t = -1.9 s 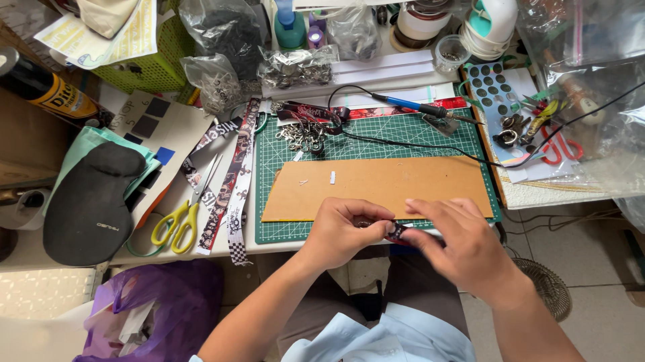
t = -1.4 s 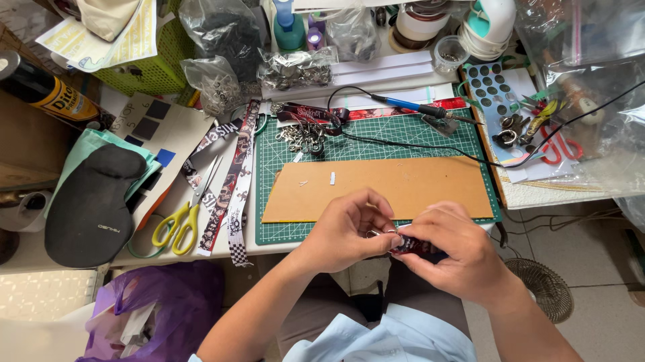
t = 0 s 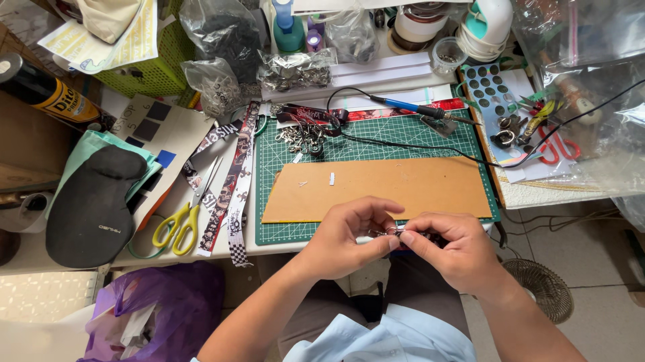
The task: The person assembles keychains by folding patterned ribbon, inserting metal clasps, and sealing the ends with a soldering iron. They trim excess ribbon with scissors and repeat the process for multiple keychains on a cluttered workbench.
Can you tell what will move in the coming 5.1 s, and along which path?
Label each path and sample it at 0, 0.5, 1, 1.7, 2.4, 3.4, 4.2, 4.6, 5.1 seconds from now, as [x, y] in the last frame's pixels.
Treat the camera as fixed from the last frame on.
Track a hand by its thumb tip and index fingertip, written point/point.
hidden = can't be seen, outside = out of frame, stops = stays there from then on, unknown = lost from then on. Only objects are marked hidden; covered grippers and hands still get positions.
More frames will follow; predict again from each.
dark patterned ribbon keychain with metal clasp: [408, 232] [406, 213] [400, 207] [404, 214] [390, 208] [366, 195] [383, 192] [374, 176] [374, 169]
left hand: [394, 244]/[401, 213] [390, 221]/[392, 186] [355, 198]/[346, 174] [357, 220]/[342, 200] [383, 212]/[411, 93] [374, 188]/[376, 183] [398, 190]/[387, 184] [397, 186]/[394, 177] [395, 184]/[398, 177]
right hand: [406, 237]/[404, 235] [401, 216]/[396, 218] [441, 206]/[434, 197] [449, 197]/[441, 190] [396, 209]/[394, 148] [395, 201]/[402, 163] [412, 199]/[407, 190] [412, 193]/[405, 188] [413, 184]/[405, 176]

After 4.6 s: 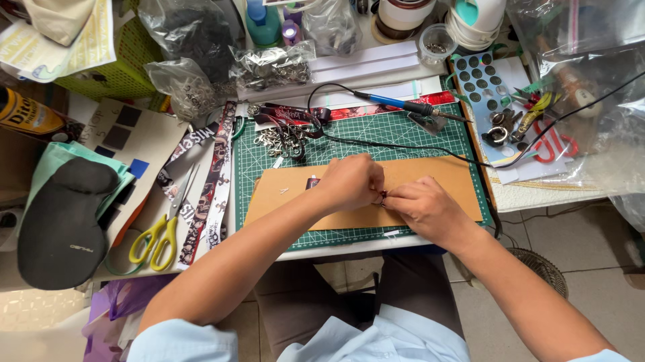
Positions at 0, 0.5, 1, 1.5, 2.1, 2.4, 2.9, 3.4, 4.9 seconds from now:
dark patterned ribbon keychain with metal clasp: [353, 191] [352, 183] [349, 179] [347, 178] [355, 185] [349, 183] [348, 183] [368, 187] [367, 187]
blue and black soldering iron: [404, 105] [404, 105] [404, 105] [404, 105] [404, 105] [404, 105] [404, 105] [404, 105] [331, 173]
left hand: [377, 201]/[374, 191] [375, 200]/[378, 192] [370, 193]/[370, 188] [367, 193]/[369, 186] [367, 196]/[372, 186] [371, 196]/[374, 191] [372, 196]/[369, 195] [366, 170]/[369, 170] [353, 169]/[345, 166]
right hand: [393, 210]/[386, 205] [394, 200]/[385, 192] [393, 195]/[381, 187] [393, 195]/[380, 184] [399, 201]/[383, 189] [401, 202]/[383, 190] [396, 200]/[381, 191] [401, 202]/[385, 194] [409, 204]/[394, 197]

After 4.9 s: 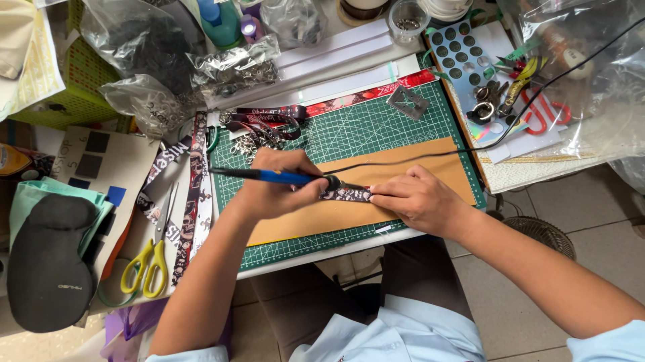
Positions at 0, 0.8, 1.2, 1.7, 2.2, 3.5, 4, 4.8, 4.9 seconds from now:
dark patterned ribbon keychain with metal clasp: [345, 193] [350, 190] [350, 189] [365, 194] hidden [343, 194] [357, 196] [335, 196] [331, 199]
blue and black soldering iron: [307, 180] [321, 186] [321, 186] [347, 178] [376, 178] [327, 151] [376, 84] stops
left hand: [322, 183]/[313, 180] [335, 188]/[326, 184] [336, 187]/[326, 185] [369, 185]/[349, 178] [386, 187]/[376, 176] [356, 150]/[349, 158] [390, 62]/[384, 91] [360, 213]/[368, 204] [360, 217]/[363, 210]

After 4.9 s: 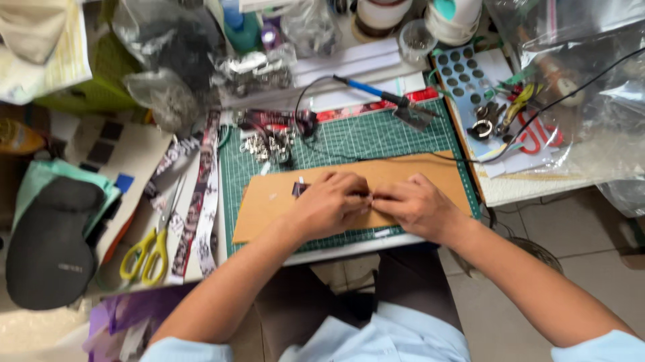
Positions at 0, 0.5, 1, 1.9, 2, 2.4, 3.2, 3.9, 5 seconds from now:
dark patterned ribbon keychain with metal clasp: [338, 195] [328, 203] [337, 214] [376, 251] [376, 251] [382, 248] [395, 245] [422, 233] [421, 216]
blue and black soldering iron: [383, 95] [383, 95] [383, 95] [383, 95] [383, 95] [383, 95] [383, 95] [375, 89] [387, 204]
left hand: [363, 214]/[367, 207] [358, 207]/[363, 200] [355, 220]/[368, 196] [368, 254]/[365, 207] [372, 249]/[366, 203] [378, 241]/[364, 209] [401, 214]/[390, 203] [386, 83]/[384, 94] [407, 203]/[406, 194]
right hand: [390, 212]/[373, 204] [378, 218]/[369, 210] [377, 220]/[377, 202] [394, 246]/[393, 226] [409, 251]/[390, 231] [405, 237]/[394, 234] [415, 222]/[405, 222] [451, 209]/[443, 213] [453, 193]/[446, 196]

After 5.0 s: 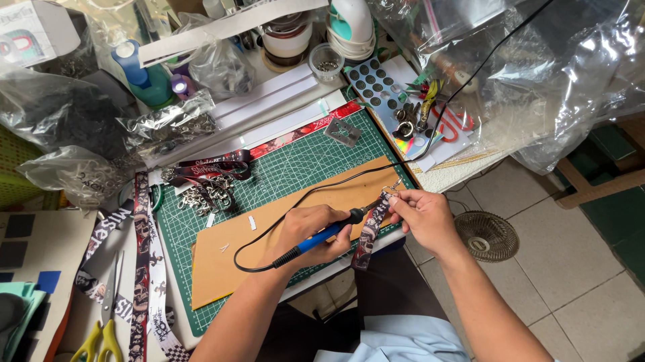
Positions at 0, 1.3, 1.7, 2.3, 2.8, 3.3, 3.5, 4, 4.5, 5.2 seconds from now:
dark patterned ribbon keychain with metal clasp: [371, 229] [368, 237] [370, 258] [360, 260] [351, 273] [355, 267] [342, 296] [352, 270] [376, 231] [393, 223]
blue and black soldering iron: [336, 228] [285, 166] [307, 116] [308, 122] [308, 122] [308, 122] [308, 122] [308, 122] [308, 122] [314, 110]
left hand: [349, 227]/[345, 218] [279, 159]/[290, 175] [310, 98]/[312, 129] [371, 238]/[369, 234] [357, 258]/[357, 255] [352, 284]/[343, 272] [342, 267]/[345, 255] [351, 260]/[357, 255] [379, 236]/[376, 232] [318, 103]/[324, 115]
right hand: [393, 199]/[388, 203] [395, 208]/[390, 209] [389, 235]/[386, 242] [380, 233]/[372, 232] [368, 251]/[363, 254] [355, 283]/[357, 268] [367, 264]/[367, 255] [378, 254]/[367, 255] [389, 236]/[383, 230] [424, 200]/[417, 199]

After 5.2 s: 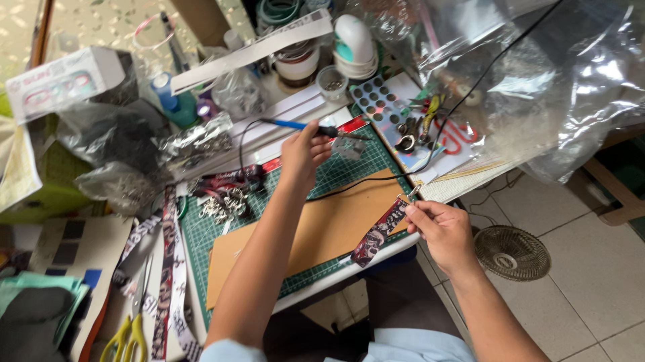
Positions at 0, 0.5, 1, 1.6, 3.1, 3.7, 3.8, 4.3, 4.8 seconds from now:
dark patterned ribbon keychain with metal clasp: [381, 231] [378, 221] [369, 220] [367, 223] [374, 200] [371, 200] [373, 200] [336, 233] [337, 220]
blue and black soldering iron: [313, 128] [320, 230] [323, 229] [309, 197] [320, 235] [321, 237] [312, 235] [315, 201] [305, 211]
left hand: [314, 122]/[321, 132] [338, 223]/[331, 215] [339, 226]/[329, 220] [328, 206]/[329, 191] [329, 233]/[323, 222] [330, 236]/[325, 225] [324, 233]/[314, 219] [338, 224]/[317, 212] [326, 227]/[309, 224]
right hand: [410, 209]/[404, 209] [409, 204]/[403, 205] [395, 206]/[393, 203] [392, 212]/[388, 211] [400, 197]/[400, 195] [391, 200]/[396, 200] [396, 196]/[395, 194] [353, 230]/[351, 228] [357, 217]/[358, 215]

